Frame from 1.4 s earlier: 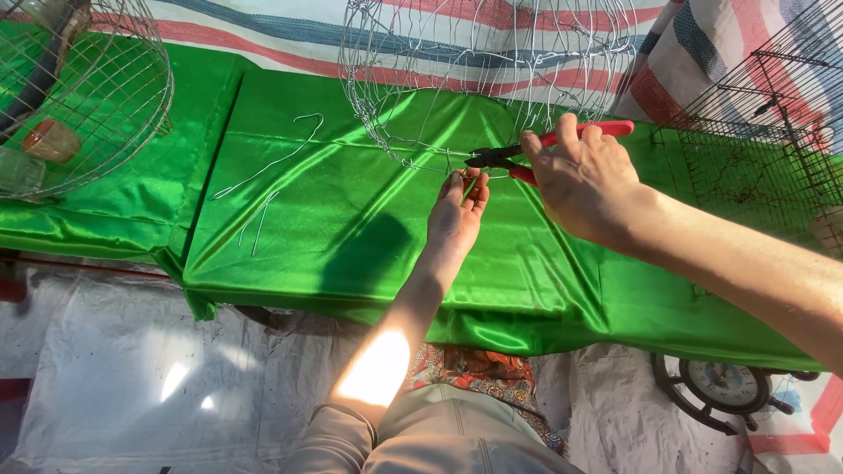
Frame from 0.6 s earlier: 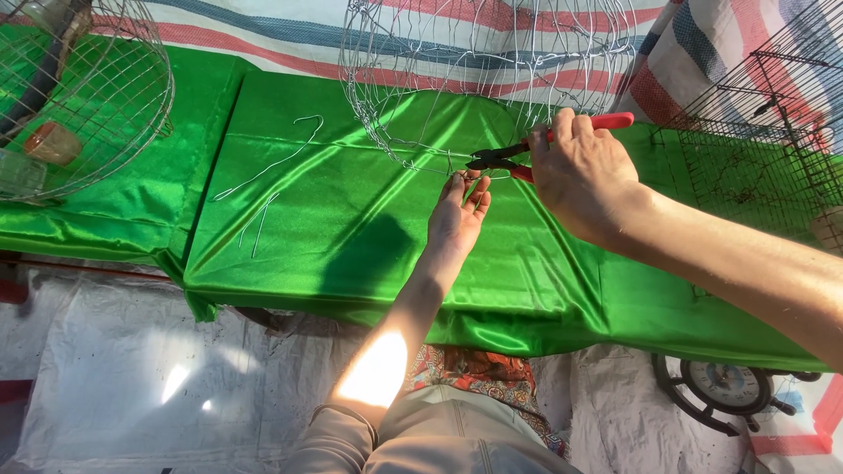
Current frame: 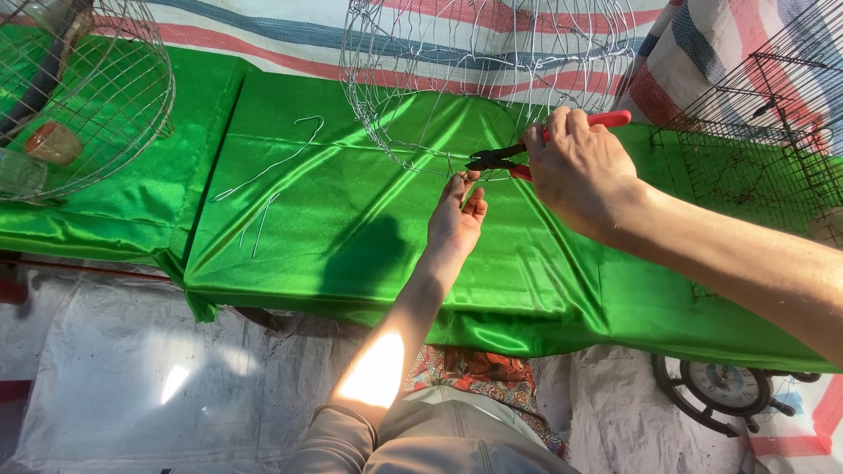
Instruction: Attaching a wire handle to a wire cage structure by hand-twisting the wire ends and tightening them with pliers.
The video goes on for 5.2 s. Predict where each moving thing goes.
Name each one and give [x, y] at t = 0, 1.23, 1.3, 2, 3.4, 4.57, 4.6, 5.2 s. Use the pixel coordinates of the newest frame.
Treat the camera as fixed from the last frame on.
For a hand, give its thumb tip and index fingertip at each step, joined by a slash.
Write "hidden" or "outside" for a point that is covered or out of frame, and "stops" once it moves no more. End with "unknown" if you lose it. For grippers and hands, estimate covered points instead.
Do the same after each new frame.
right hand: [550, 158]/[547, 132] [551, 161]/[545, 131] [551, 161]/[546, 130] [553, 166]/[552, 150] [557, 163]/[546, 139] stops

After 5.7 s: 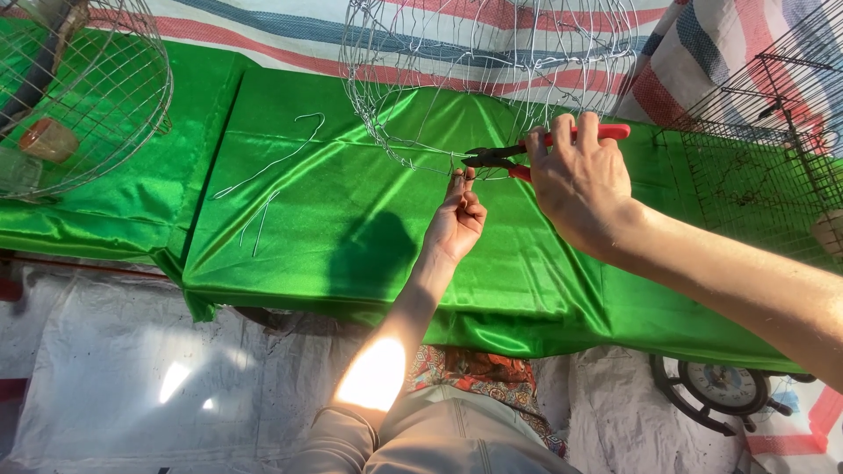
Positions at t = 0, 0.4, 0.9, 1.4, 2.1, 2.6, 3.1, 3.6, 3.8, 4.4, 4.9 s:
right hand: [555, 164]/[545, 137] [554, 168]/[547, 134] [547, 165]/[537, 136] [551, 161]/[536, 133] [549, 163]/[542, 137] [540, 172]/[537, 149] [545, 177]/[540, 147] [545, 177]/[540, 147] [541, 171]/[541, 147] stops

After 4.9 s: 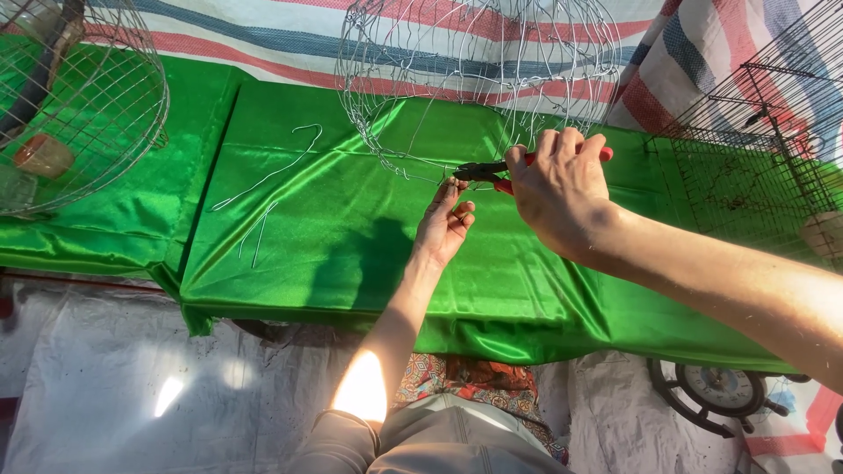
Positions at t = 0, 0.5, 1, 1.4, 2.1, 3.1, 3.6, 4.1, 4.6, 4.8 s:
right hand: [540, 177]/[532, 153] [530, 178]/[531, 161] [528, 182]/[532, 168] [528, 190]/[541, 173] [529, 175]/[529, 159] [532, 173]/[533, 151] [537, 176]/[535, 149] [532, 175]/[533, 158] stops

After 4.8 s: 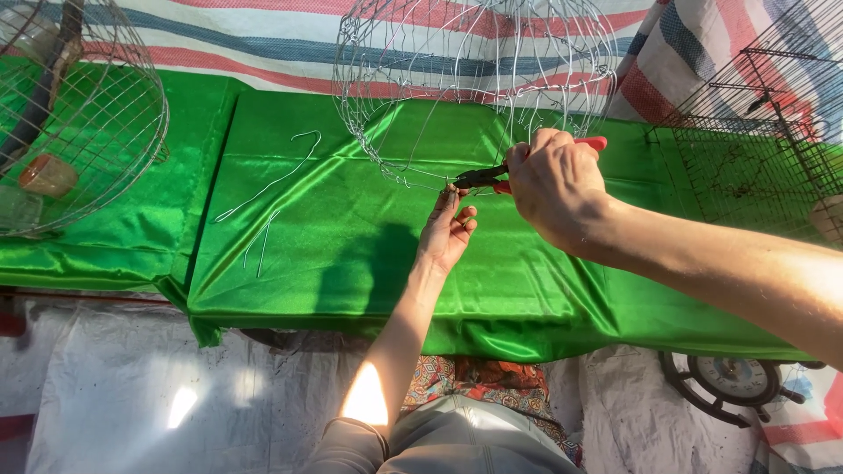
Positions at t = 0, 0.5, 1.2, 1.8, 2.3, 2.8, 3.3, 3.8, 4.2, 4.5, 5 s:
red-handled pliers: [508, 174] [507, 170] [507, 173] [504, 173] [611, 235] [553, 235] [555, 241] stops
round silver wire cage frame: [474, 82] [474, 82] [474, 82] [473, 79] [475, 78] [478, 69] [481, 73] [478, 69] stops
left hand: [454, 195]/[453, 188] [455, 196]/[454, 188] [455, 198]/[455, 189] [452, 196]/[453, 188] [445, 199]/[459, 182] [438, 186]/[459, 168] [454, 195]/[457, 179] [446, 182]/[450, 174] [442, 180]/[443, 174] [427, 188]/[423, 184] [448, 170]/[450, 167]
right hand: [532, 170]/[533, 155] [531, 165]/[531, 147] [532, 169]/[530, 150] [528, 167]/[531, 150] [626, 248]/[611, 237] [554, 255]/[563, 223] [532, 239]/[536, 216] [482, 182]/[475, 178] [484, 179]/[475, 179] [489, 177]/[480, 177] [486, 184]/[478, 184]

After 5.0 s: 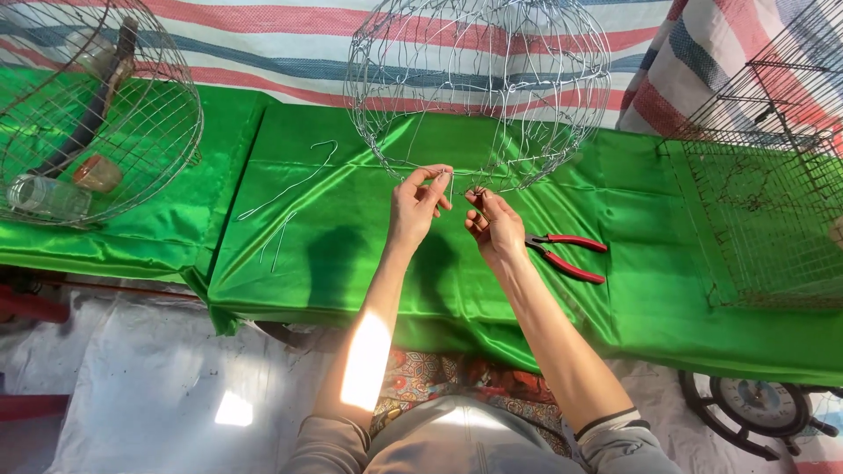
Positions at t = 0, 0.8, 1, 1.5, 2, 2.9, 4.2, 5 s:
left hand: [445, 177]/[449, 174] [443, 190]/[442, 180] [443, 187]/[444, 182] [433, 186]/[436, 184] [433, 188]/[439, 191] [444, 180]/[449, 186] stops
right hand: [486, 193]/[478, 193] [483, 195]/[477, 196] [485, 193]/[478, 194] [484, 193]/[476, 194] [487, 192]/[479, 192] [466, 194]/[459, 179] [464, 183]/[463, 188] [464, 193]/[462, 179]

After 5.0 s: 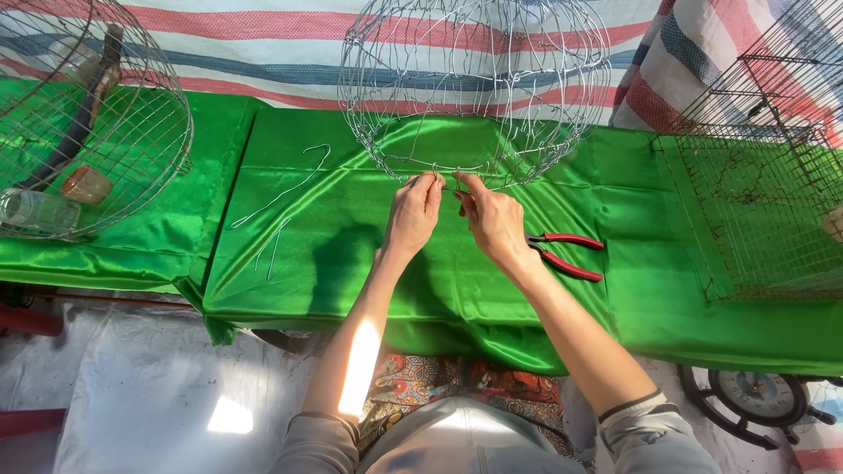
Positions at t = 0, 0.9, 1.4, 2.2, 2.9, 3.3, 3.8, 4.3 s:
right hand: [460, 194]/[458, 181] [458, 194]/[452, 183] [456, 196]/[447, 182] [460, 190]/[456, 191] [461, 187]/[456, 189] [459, 194]/[455, 190] [470, 180]/[457, 172] [474, 177]/[459, 174]

